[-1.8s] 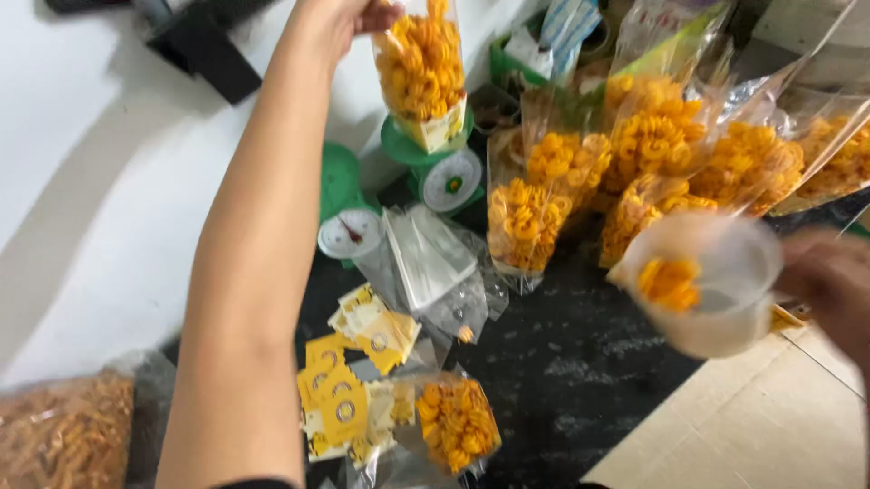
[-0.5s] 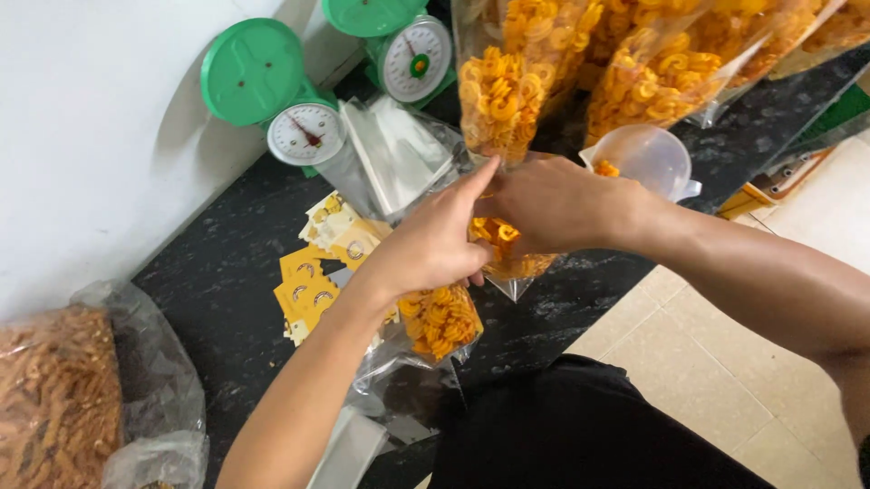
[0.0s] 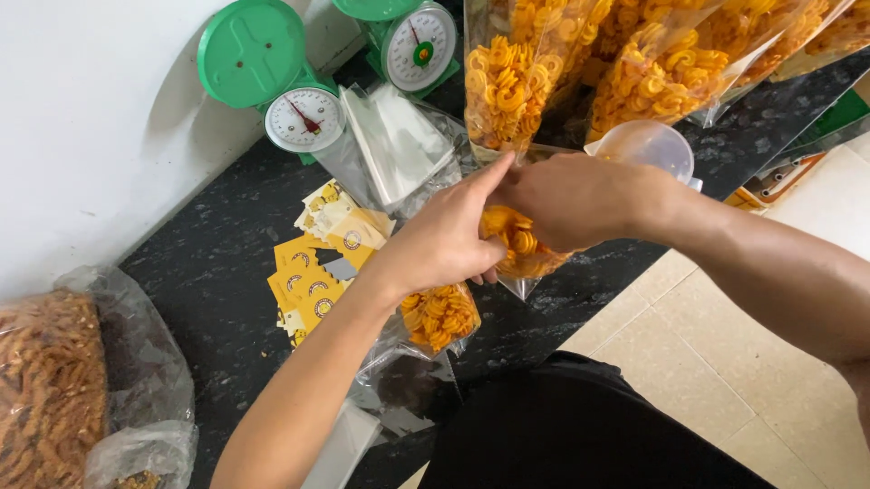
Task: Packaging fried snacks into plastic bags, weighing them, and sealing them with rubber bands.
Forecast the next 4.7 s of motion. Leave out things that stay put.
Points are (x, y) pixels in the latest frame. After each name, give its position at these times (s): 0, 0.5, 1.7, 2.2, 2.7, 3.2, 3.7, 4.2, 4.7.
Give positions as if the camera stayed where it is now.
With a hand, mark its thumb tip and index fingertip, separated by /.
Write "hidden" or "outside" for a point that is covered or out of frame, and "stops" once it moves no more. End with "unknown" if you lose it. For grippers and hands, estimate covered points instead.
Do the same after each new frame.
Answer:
translucent plastic measuring cup: (644, 153) (644, 153) (644, 153) (644, 153) (644, 153) (644, 153) (657, 171) (719, 222) (638, 252)
clear bag of orange snacks: (523, 244) (522, 247) (517, 237) (512, 240) (512, 234) (530, 228) (549, 208) (576, 166) (559, 169)
left hand: (491, 252)/(510, 152) (492, 250)/(504, 147) (497, 241)/(505, 147) (493, 256)/(503, 158) (495, 253)/(508, 154) (495, 251)/(502, 154) (551, 213)/(554, 121) (582, 143)/(561, 63) (365, 308)/(347, 302)
right hand: (547, 241)/(485, 204) (533, 240)/(494, 213) (535, 235)/(513, 213) (512, 270)/(479, 246) (534, 273)/(522, 268) (639, 159)/(630, 133) (672, 187)/(674, 199) (771, 214)/(761, 224) (710, 211)/(701, 218)

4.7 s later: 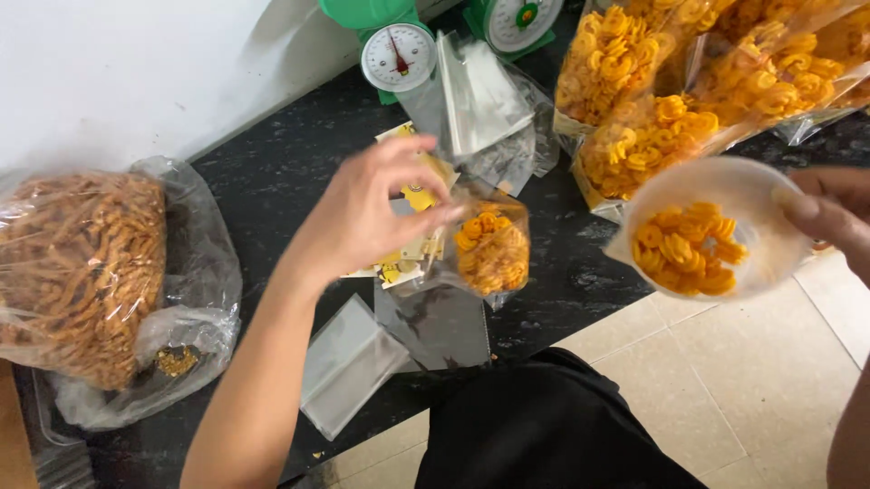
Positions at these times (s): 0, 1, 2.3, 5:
translucent plastic measuring cup: (712, 228) (508, 256) (505, 252) (431, 241)
partly filled clear bag of orange snacks: (491, 247) (504, 261) (330, 249) (124, 485)
left hand: (455, 214)/(438, 207) (483, 268)/(496, 180) (281, 287)/(255, 187) unknown
right hand: (791, 208)/(774, 218) (470, 189)/(542, 191) (516, 210)/(524, 201) (449, 238)/(444, 215)

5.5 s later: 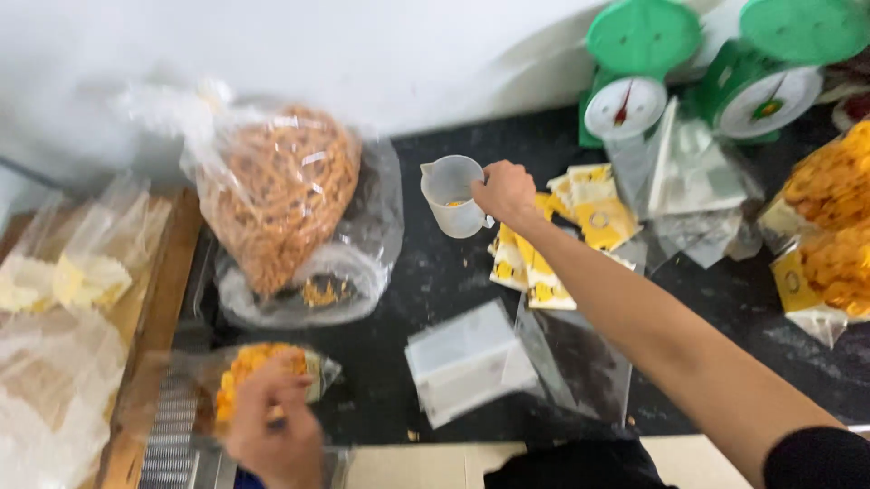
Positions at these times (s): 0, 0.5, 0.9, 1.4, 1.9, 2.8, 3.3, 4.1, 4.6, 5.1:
translucent plastic measuring cup: (455, 196) (447, 146) stops
clear bag of orange snacks: hidden hidden outside outside outside outside outside outside (719, 282) (746, 310)
left hand: (267, 371)/(278, 362) (487, 245)/(484, 220) (821, 262)/(824, 274) outside outside (705, 297)/(699, 294) (691, 263)/(691, 267) (710, 187)/(689, 171) (721, 242)/(718, 228) (756, 286)/(748, 260)
right hand: (477, 181)/(481, 175) (520, 242)/(506, 217) outside outside outside outside unknown

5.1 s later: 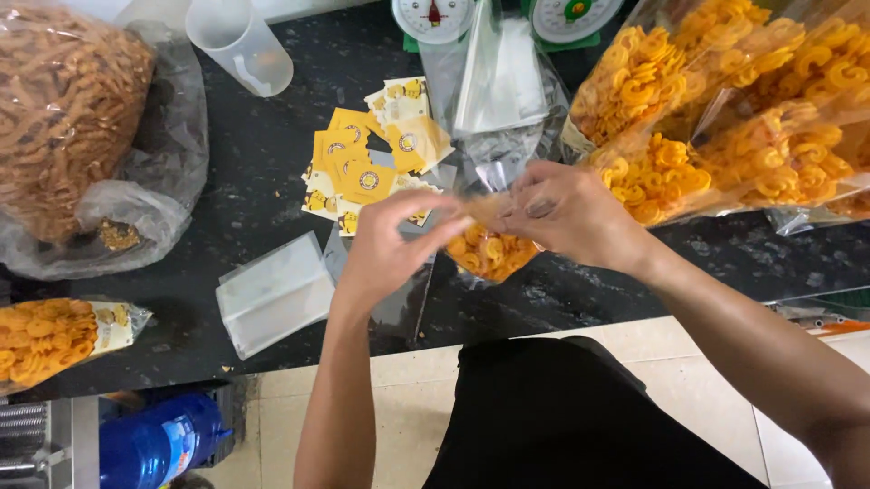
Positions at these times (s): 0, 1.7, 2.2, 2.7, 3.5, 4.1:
clear bag of orange snacks: (492, 244) hidden hidden (763, 293) (825, 424) (700, 353)
right hand: (500, 231)/(498, 216) outside (818, 35)/(834, 32) outside outside outside

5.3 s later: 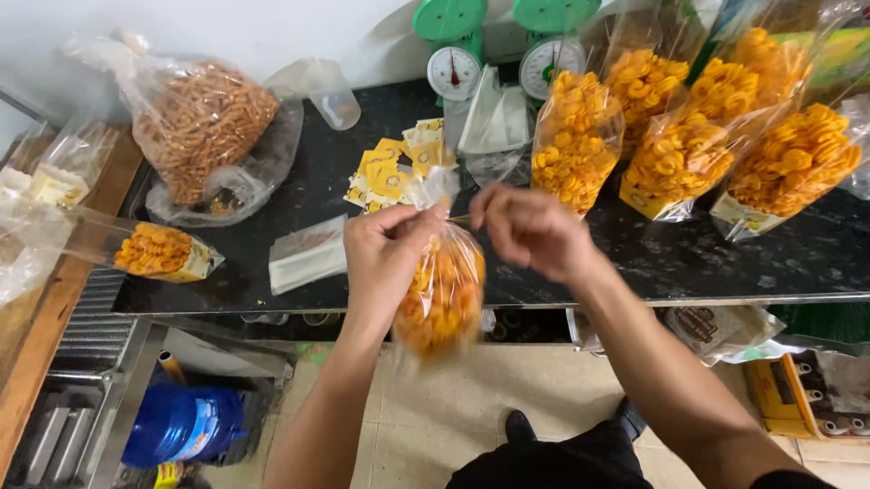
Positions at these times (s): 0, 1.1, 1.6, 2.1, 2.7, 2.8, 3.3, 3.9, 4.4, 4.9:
clear bag of orange snacks: (440, 292) hidden hidden hidden hidden hidden (844, 335) outside outside outside
clear bag of orange snacks: (791, 166) (791, 166) (791, 166) (791, 166) (791, 166) (791, 166) (791, 166) (791, 166) (784, 158) (737, 215)
right hand: (512, 215)/(494, 225) (600, 261)/(603, 242) unknown

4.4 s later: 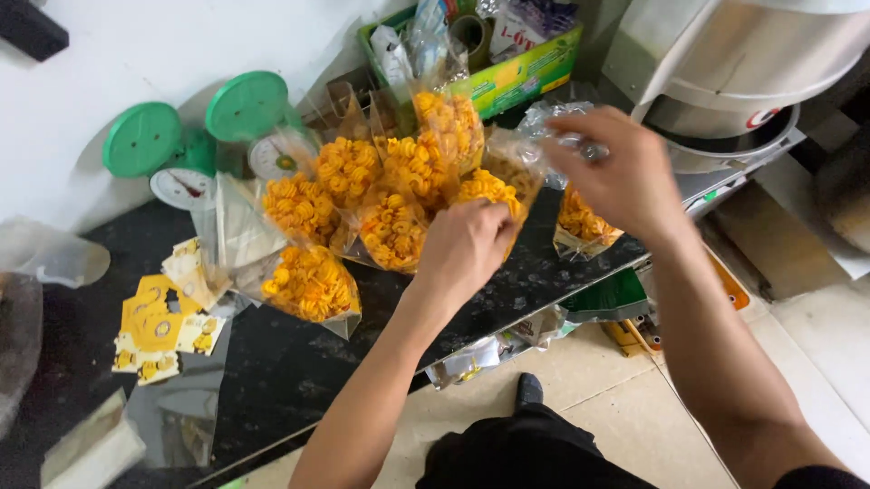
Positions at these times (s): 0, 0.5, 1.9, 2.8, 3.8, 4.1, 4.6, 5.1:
clear bag of orange snacks: (487, 201) (467, 271) (470, 297) (451, 309) (439, 324) (441, 323) (464, 316) (530, 342)
thin rubber band: hidden hidden hidden hidden hidden hidden (472, 210) (519, 246)
left hand: (515, 229)/(501, 230) (394, 290)/(383, 286) (444, 272)/(438, 252) (434, 290)/(438, 273) (416, 298)/(419, 284) (419, 298)/(415, 298) (444, 288)/(448, 277) (514, 310)/(515, 302)
right hand: (551, 147)/(559, 115) (475, 209)/(481, 197) (455, 283)/(451, 268) (481, 204)/(468, 197) (477, 155)/(481, 152) (475, 155)/(483, 157) (472, 194)/(468, 176) (516, 219)/(502, 208)

